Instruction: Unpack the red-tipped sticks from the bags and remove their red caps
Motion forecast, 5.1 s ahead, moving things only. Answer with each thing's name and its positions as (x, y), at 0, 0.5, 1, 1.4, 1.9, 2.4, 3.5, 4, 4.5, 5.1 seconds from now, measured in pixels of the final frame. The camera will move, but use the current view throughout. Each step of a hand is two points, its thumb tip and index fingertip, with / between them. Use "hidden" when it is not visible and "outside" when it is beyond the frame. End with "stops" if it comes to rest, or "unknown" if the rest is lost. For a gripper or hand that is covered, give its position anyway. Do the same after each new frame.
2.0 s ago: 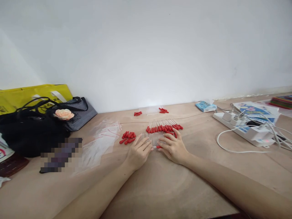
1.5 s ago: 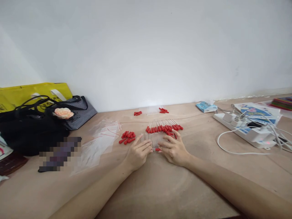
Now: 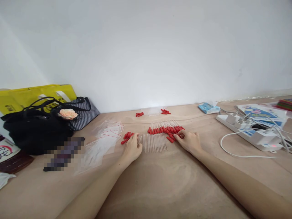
red rubber cap: hidden hidden (176, 131) (174, 126) (157, 147) (158, 147) (157, 150) (157, 151) (168, 136) (174, 137)
clear glass dropper tube: hidden hidden (173, 124) (169, 122) (149, 143) (153, 147) (151, 151) (152, 152) (139, 139) (140, 137)
left hand: (137, 144)/(140, 136) (141, 145)/(141, 140) (141, 146)/(142, 142) (141, 146)/(142, 142) (147, 144)/(149, 138) (151, 148)/(154, 147) (151, 150)/(154, 150) (151, 150)/(154, 151) (139, 142)/(141, 139) (139, 144)/(143, 137)
right hand: (176, 135)/(178, 137) (178, 133)/(177, 136) (175, 131)/(175, 133) (178, 127)/(176, 127) (166, 147)/(159, 147) (159, 148)/(157, 144) (161, 150)/(159, 151) (162, 151)/(161, 153) (170, 139)/(167, 135) (174, 137)/(176, 139)

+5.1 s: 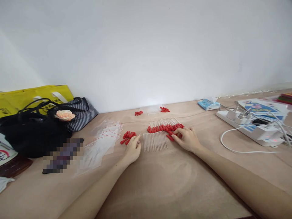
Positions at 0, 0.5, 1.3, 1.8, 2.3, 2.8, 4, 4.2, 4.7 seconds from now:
clear glass dropper tube: (140, 136) (142, 142) (142, 144) hidden hidden hidden hidden hidden hidden
red rubber cap: hidden hidden (172, 127) (166, 136) (159, 147) (157, 149) (166, 146) (162, 147) (179, 133)
clear glass dropper tube: hidden hidden (169, 123) (155, 133) (151, 147) (152, 149) (146, 147) (146, 144) (139, 135)
left hand: (138, 143)/(142, 136) (139, 149)/(143, 137) (138, 150)/(143, 139) (143, 144)/(144, 133) (150, 148)/(153, 147) (153, 150)/(155, 149) (146, 149)/(149, 149) (143, 145)/(145, 143) (136, 141)/(140, 134)
right hand: (174, 135)/(175, 137) (170, 138)/(172, 135) (172, 128)/(174, 131) (170, 138)/(167, 136) (161, 149)/(158, 145) (160, 150)/(157, 149) (167, 149)/(164, 151) (166, 147)/(163, 144) (181, 131)/(181, 132)

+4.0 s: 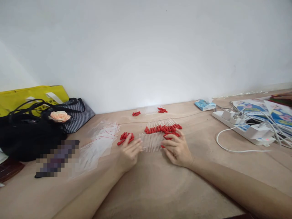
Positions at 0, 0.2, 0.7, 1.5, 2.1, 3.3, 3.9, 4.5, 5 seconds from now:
red rubber cap: (163, 147) (160, 148) (176, 134) (174, 136) (173, 135) hidden hidden hidden hidden
clear glass dropper tube: (143, 148) (144, 145) (136, 136) (138, 143) (138, 143) hidden hidden hidden hidden
clear glass dropper tube: hidden hidden hidden hidden hidden (143, 137) (153, 152) (153, 154) (152, 154)
left hand: (143, 150)/(146, 150) (140, 146)/(142, 144) (133, 142)/(138, 135) (137, 146)/(140, 138) (136, 145)/(138, 137) (147, 145)/(147, 150) (150, 153)/(150, 151) (149, 154)/(148, 154) (145, 154)/(148, 153)
right hand: (164, 150)/(161, 151) (163, 147)/(160, 144) (178, 132)/(178, 132) (175, 132)/(176, 139) (175, 132)/(176, 133) (150, 156)/(149, 152) (154, 152)/(150, 150) (156, 153)/(155, 154) (158, 153)/(155, 154)

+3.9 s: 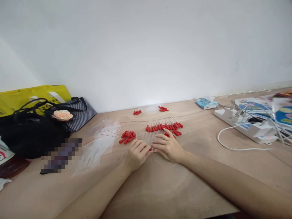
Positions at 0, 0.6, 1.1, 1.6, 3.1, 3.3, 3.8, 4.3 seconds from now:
red rubber cap: (150, 150) (149, 152) (147, 153) (126, 140) hidden hidden hidden hidden
clear glass dropper tube: (154, 150) (154, 151) (153, 152) (153, 139) hidden hidden hidden hidden
red rubber cap: hidden hidden hidden (150, 129) hidden hidden (159, 133) (155, 146)
clear glass dropper tube: hidden hidden hidden hidden hidden hidden (147, 133) (148, 148)
left hand: (151, 151)/(151, 149) (150, 152)/(149, 152) (145, 152)/(149, 151) (126, 143)/(130, 138) (132, 146)/(138, 138) (132, 146)/(137, 138) (136, 144)/(136, 137) (146, 150)/(147, 146)
right hand: (154, 150)/(151, 148) (157, 151)/(155, 152) (159, 151)/(156, 152) (160, 143)/(155, 140) (146, 128)/(147, 127) (144, 127)/(146, 126) (162, 135)/(161, 135) (159, 147)/(159, 147)

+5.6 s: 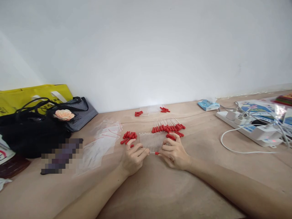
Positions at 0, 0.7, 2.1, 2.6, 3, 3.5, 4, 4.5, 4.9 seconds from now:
red rubber cap: (157, 153) (184, 128) hidden hidden hidden hidden hidden hidden hidden
clear glass dropper tube: (151, 153) (138, 135) (138, 142) (138, 142) hidden hidden hidden hidden hidden
red rubber cap: (136, 123) (136, 123) hidden hidden (149, 153) (151, 154) (131, 145) (126, 143) (127, 141)
clear glass dropper tube: (144, 122) (144, 122) (146, 114) (150, 128) (154, 151) (156, 153) (160, 143) (164, 140) (164, 141)
left hand: (145, 150)/(148, 153) (134, 144)/(141, 138) (142, 116)/(143, 115) (143, 126)/(142, 126) (152, 153)/(150, 153) (152, 154)/(151, 155) (131, 146)/(134, 141) (126, 145)/(126, 144) (125, 143)/(125, 142)
right hand: (162, 154)/(161, 155) (184, 129)/(184, 129) (177, 131)/(179, 135) (174, 133)/(173, 133) (158, 153)/(154, 149) (159, 152)/(158, 153) (165, 145)/(162, 141) (166, 139)/(165, 139) (160, 147)/(162, 139)

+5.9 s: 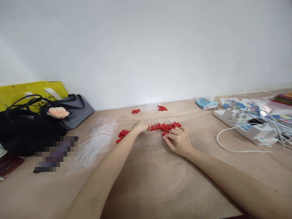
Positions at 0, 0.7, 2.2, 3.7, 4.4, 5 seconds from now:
red rubber cap: (151, 128) (145, 151) (133, 141) hidden hidden hidden
clear glass dropper tube: (150, 122) (153, 150) (162, 139) hidden hidden hidden
red-capped glass dropper: hidden (151, 127) (151, 127) (151, 127) (150, 135) (149, 146)
left hand: (149, 125)/(147, 129) (143, 152)/(142, 155) (131, 143)/(134, 140) (146, 131)/(144, 132) unknown
right hand: (165, 137)/(165, 139) (155, 154)/(151, 147) (166, 139)/(162, 136) (163, 140)/(163, 141) (164, 140)/(163, 141) (157, 149)/(153, 142)

